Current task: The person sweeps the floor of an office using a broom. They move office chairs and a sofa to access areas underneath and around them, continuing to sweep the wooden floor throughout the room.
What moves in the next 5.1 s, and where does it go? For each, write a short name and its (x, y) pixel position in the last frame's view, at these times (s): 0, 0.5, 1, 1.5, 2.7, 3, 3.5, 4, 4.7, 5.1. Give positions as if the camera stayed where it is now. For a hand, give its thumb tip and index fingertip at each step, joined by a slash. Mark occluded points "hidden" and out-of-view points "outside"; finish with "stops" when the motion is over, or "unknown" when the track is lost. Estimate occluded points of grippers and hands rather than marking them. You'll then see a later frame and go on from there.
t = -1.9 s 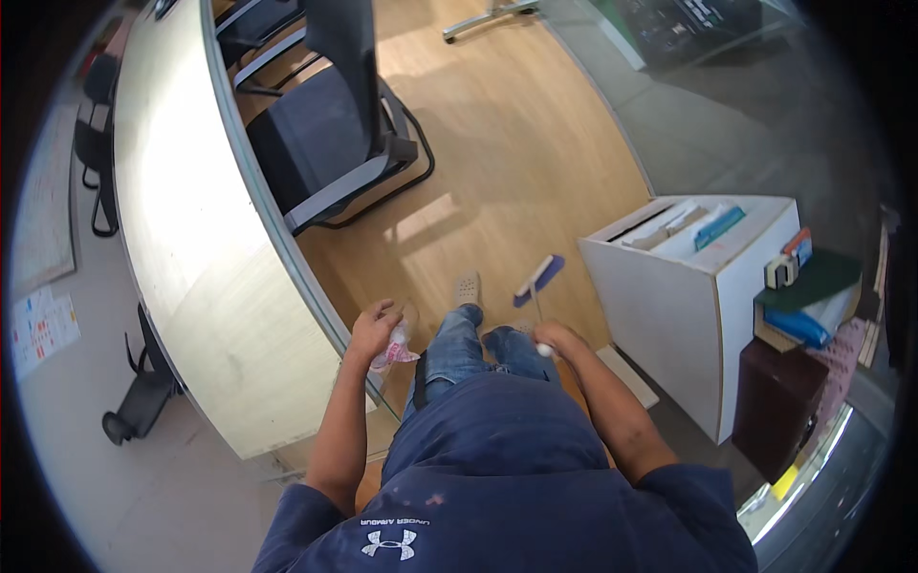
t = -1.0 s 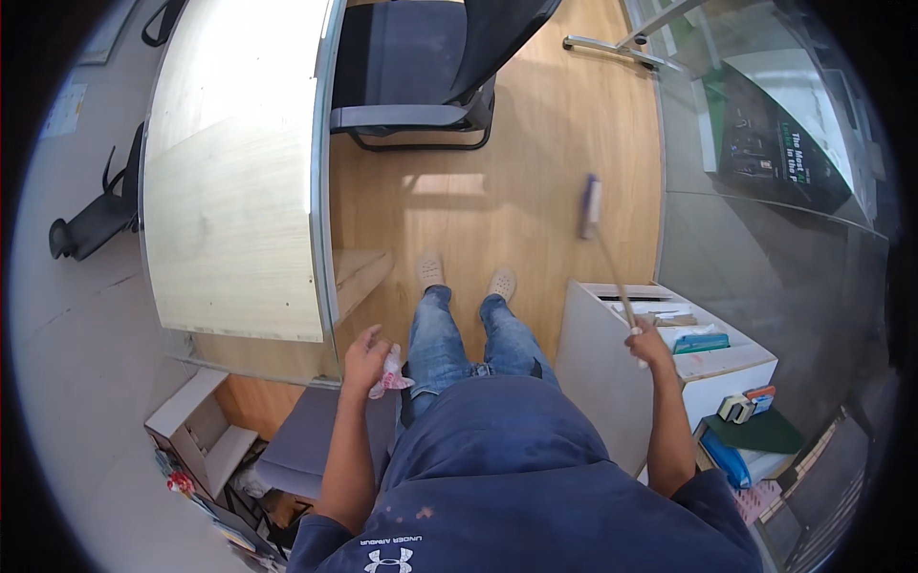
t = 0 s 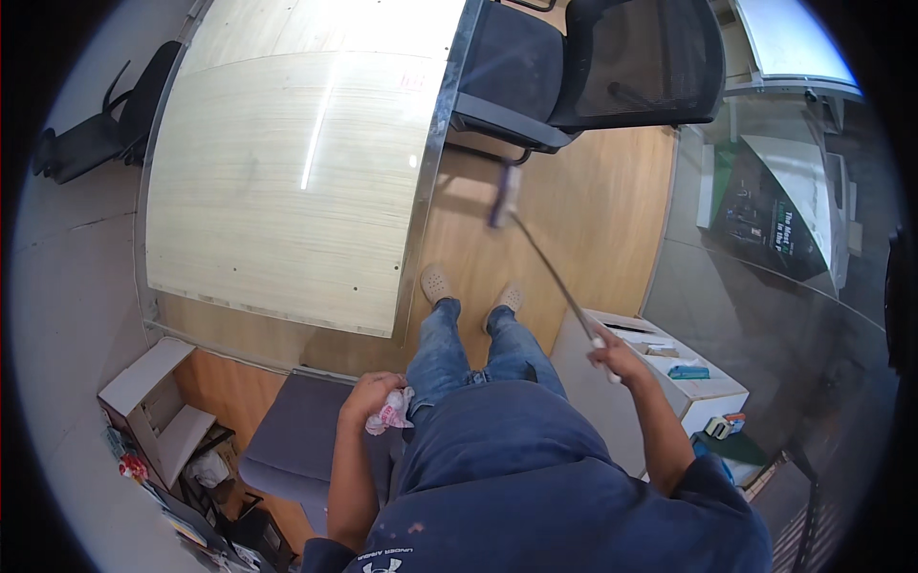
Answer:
broom with blue bristles: (542, 258) (452, 239) (535, 260) (665, 293) (655, 167) (641, 73) (652, 42) outside (635, 11) outside
crumpled white and pink plastic bag: (390, 413) (361, 404) (373, 379) (470, 307) (561, 185) (606, 96) (666, 77) (691, 65) (695, 58) (688, 61)
left hand: (397, 382)/(402, 385) (359, 370)/(364, 371) (384, 346)/(382, 351) (494, 257)/(479, 258) (564, 150)/(548, 156) (600, 62)/(580, 62) (643, 45)/(621, 48) (671, 47)/(656, 51) (685, 48)/(671, 49) (688, 60)/(676, 61)
right hand: (591, 354)/(585, 327) (480, 287)/(475, 270) (577, 360)/(574, 332) (642, 307)/(640, 309) (642, 208)/(639, 206) (679, 137)/(665, 122) (660, 65)/(658, 67) outside (645, 27)/(649, 31) outside

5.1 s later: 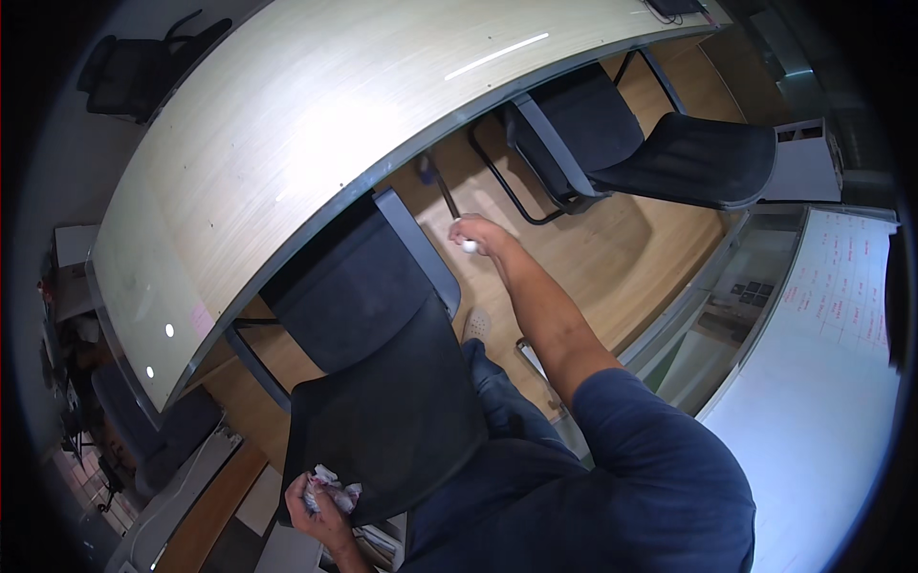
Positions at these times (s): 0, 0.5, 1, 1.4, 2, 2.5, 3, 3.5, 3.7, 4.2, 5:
broom with blue bristles: (445, 195) (550, 288) (629, 272) (671, 235) (657, 158) (723, 195) (686, 94) (723, 131) (700, 126) (635, 55) (725, 122)
crumpled white and pink plastic bag: (333, 490) (314, 431) (511, 356) (668, 208) (676, 139) (707, 110) (715, 110) (709, 112) (713, 104) (710, 100) (717, 137)
left hand: (311, 495)/(302, 486) (294, 418)/(285, 405) (517, 314)/(502, 303) (675, 174)/(658, 162) (675, 114)/(662, 109) (702, 92)/(690, 88) (708, 93)/(700, 93) (699, 93)/(687, 94) (703, 87)/(692, 91) (699, 86)/(687, 91) (718, 132)/(699, 133)
right hand: (435, 237)/(439, 239) (572, 386)/(572, 381) (624, 296)/(621, 296) (661, 287)/(660, 278) (671, 209)/(660, 201) (710, 216)/(710, 214) (699, 125)/(700, 128) (746, 162)/(744, 163) (717, 138)/(721, 140) (631, 57)/(631, 60) (737, 142)/(737, 143)

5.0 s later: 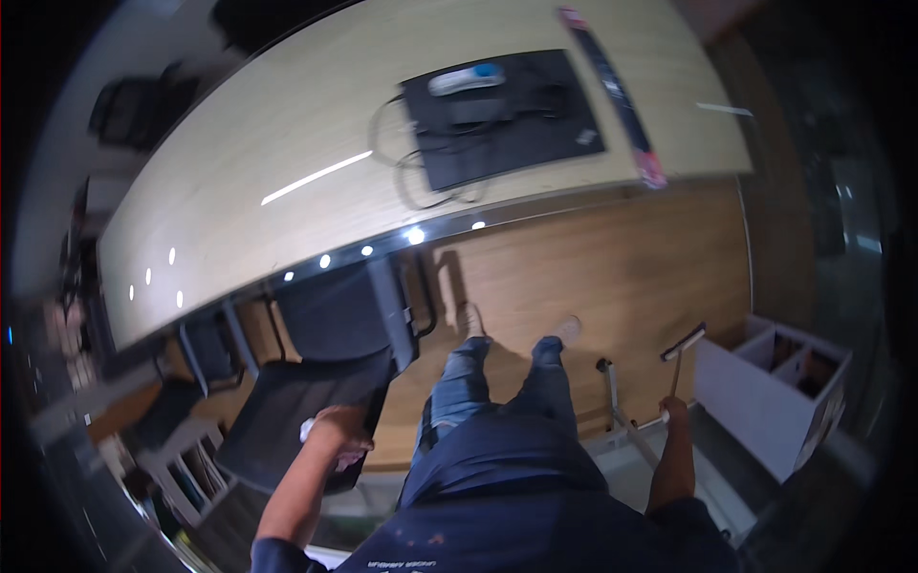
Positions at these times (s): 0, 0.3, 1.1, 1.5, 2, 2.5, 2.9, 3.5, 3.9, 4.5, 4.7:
broom with blue bristles: (678, 365) (616, 302) (728, 365) (647, 283) (706, 404) (704, 403) (747, 336) (760, 280) (795, 286) (783, 229) (791, 218)
crumpled white and pink plastic bag: (337, 447) (416, 418) (541, 336) (534, 347) (510, 281) (676, 258) (694, 272) (694, 242) (724, 225) (753, 257) (762, 257)
left hand: (373, 443)/(362, 424) (448, 406)/(433, 370) (570, 337)/(549, 307) (563, 349)/(541, 321) (539, 285)/(530, 282) (690, 267)/(679, 245) (707, 280)/(693, 258) (705, 244)/(690, 230) (733, 226)/(721, 218) (759, 252)/(743, 241) (769, 249)/(751, 234)
right hand: (668, 403)/(668, 403) (589, 352)/(593, 346) (697, 380)/(701, 378) (623, 334)/(620, 319) (659, 448)/(666, 441) (670, 405)/(669, 404) (721, 379)/(720, 368) (748, 303)/(745, 299) (784, 327)/(781, 320) (779, 269)/(773, 262) (799, 280)/(794, 274)

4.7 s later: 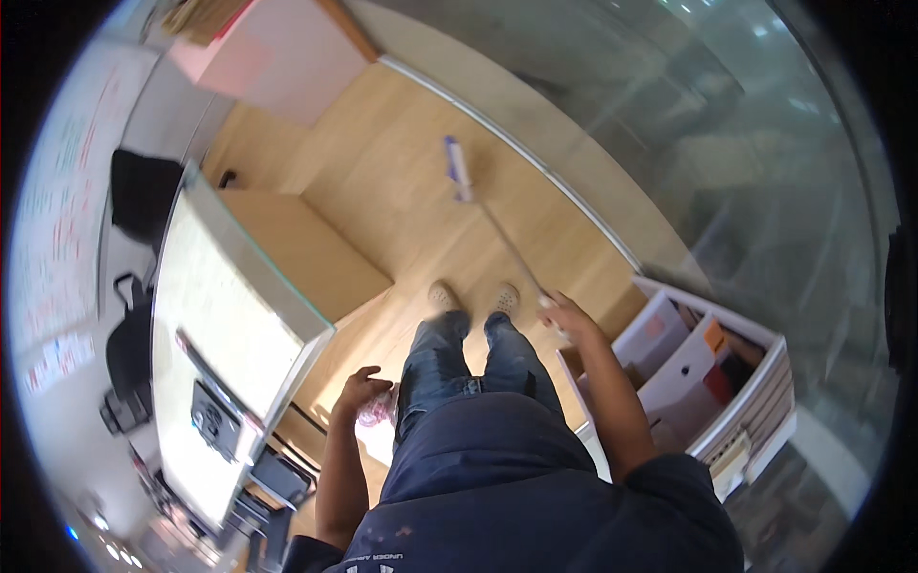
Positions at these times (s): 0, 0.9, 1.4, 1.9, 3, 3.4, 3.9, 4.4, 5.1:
broom with blue bristles: (496, 229) (386, 222) (305, 198) (361, 226) (355, 73) (306, 96) (305, 117) (225, 140) (186, 157)
crumpled white and pink plastic bag: (377, 408) (313, 335) (291, 319) (272, 292) (274, 294) (273, 296) (264, 291) (261, 289) (271, 247)
left hand: (392, 386)/(381, 369) (307, 321)/(301, 311) (279, 313)/(277, 315) (258, 291)/(248, 308) (258, 293)/(251, 310) (259, 294)/(253, 312) (256, 292)/(251, 308) (258, 291)/(251, 307) (263, 254)/(264, 291)
right hand: (547, 314)/(544, 302) (413, 242)/(416, 242) (344, 198)/(356, 199) (384, 185)/(393, 189) (388, 74)/(388, 74) (342, 85)/(342, 87) (313, 116)/(317, 114) (234, 118)/(237, 120) (193, 131)/(197, 132)

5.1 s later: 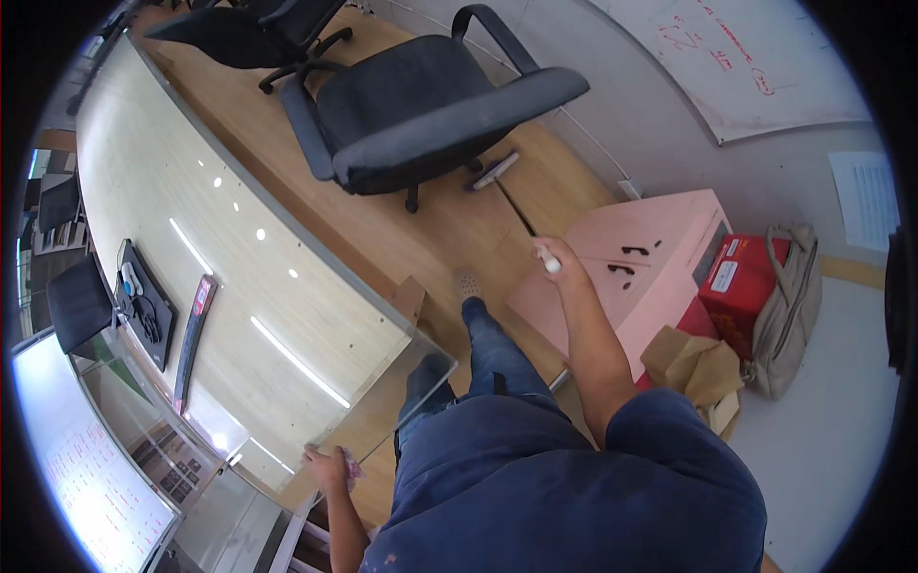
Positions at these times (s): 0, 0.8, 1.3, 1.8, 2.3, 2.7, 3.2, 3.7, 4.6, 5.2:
broom with blue bristles: (511, 203) (522, 234) (412, 265) (386, 201) (464, 213) (552, 222) (604, 183) (600, 150) (597, 153) (615, 166)
crumpled white and pink plastic bag: (346, 466) (376, 453) (400, 467) (436, 490) (422, 478) (397, 467) (393, 360) (411, 209) (510, 169) (537, 57)
black padded swivel chair with armrests: (423, 122) (423, 122) (423, 122) (423, 122) (423, 122) (423, 122) (423, 122) (442, 120) (459, 106) (422, 91)
left hand: (337, 445)/(305, 441) (357, 436)/(324, 437) (380, 454)/(357, 455) (416, 477)/(401, 477) (401, 464)/(389, 462) (379, 458)/(369, 455) (376, 340)/(322, 329) (420, 185)/(396, 146) (573, 117)/(518, 89) (575, 33)/outside
right hand: (550, 242)/(545, 241) (592, 278)/(577, 262) (440, 265)/(432, 266) (429, 240)/(425, 231) (531, 245)/(533, 237) (602, 262)/(608, 262) (590, 176)/(589, 179) (592, 106)/(570, 124) (579, 136)/(576, 144) (589, 174)/(587, 177)

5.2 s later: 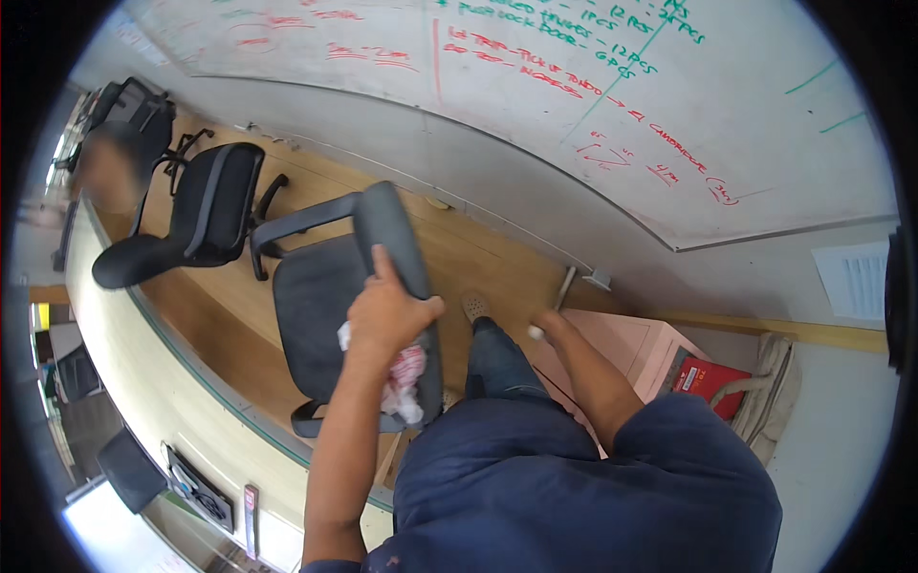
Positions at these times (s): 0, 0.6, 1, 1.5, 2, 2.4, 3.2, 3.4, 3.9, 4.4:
broom with blue bristles: (559, 298) (454, 229) (544, 289) (440, 253) (442, 221) (340, 180) (269, 223) (268, 242) (249, 278) (293, 276)
crumpled white and pink plastic bag: (402, 380) (366, 336) (364, 343) (359, 339) (354, 334) (367, 365) (453, 379) (473, 393) (480, 388) (504, 380)
black padded swivel chair with armrests: (351, 304) (341, 287) (332, 298) (336, 295) (342, 288) (340, 304) (367, 288) (377, 316) (374, 337) (388, 356)
left hand: (438, 305)/(376, 249) (384, 262)/(331, 233) (385, 267)/(330, 237) (386, 269)/(332, 240) (376, 258)/(317, 240) (348, 288)/(325, 309) (395, 357)/(423, 348) (414, 378)/(435, 366) (420, 385)/(433, 371) (450, 387)/(475, 384)
right hand: (534, 318)/(533, 320) (475, 285)/(475, 283) (584, 340)/(587, 342) (453, 293)/(457, 297) (477, 250)/(486, 254) (376, 195)/(377, 196) (292, 172)/(305, 188) (286, 206)/(305, 219) (266, 244)/(286, 252) (321, 241)/(322, 241)

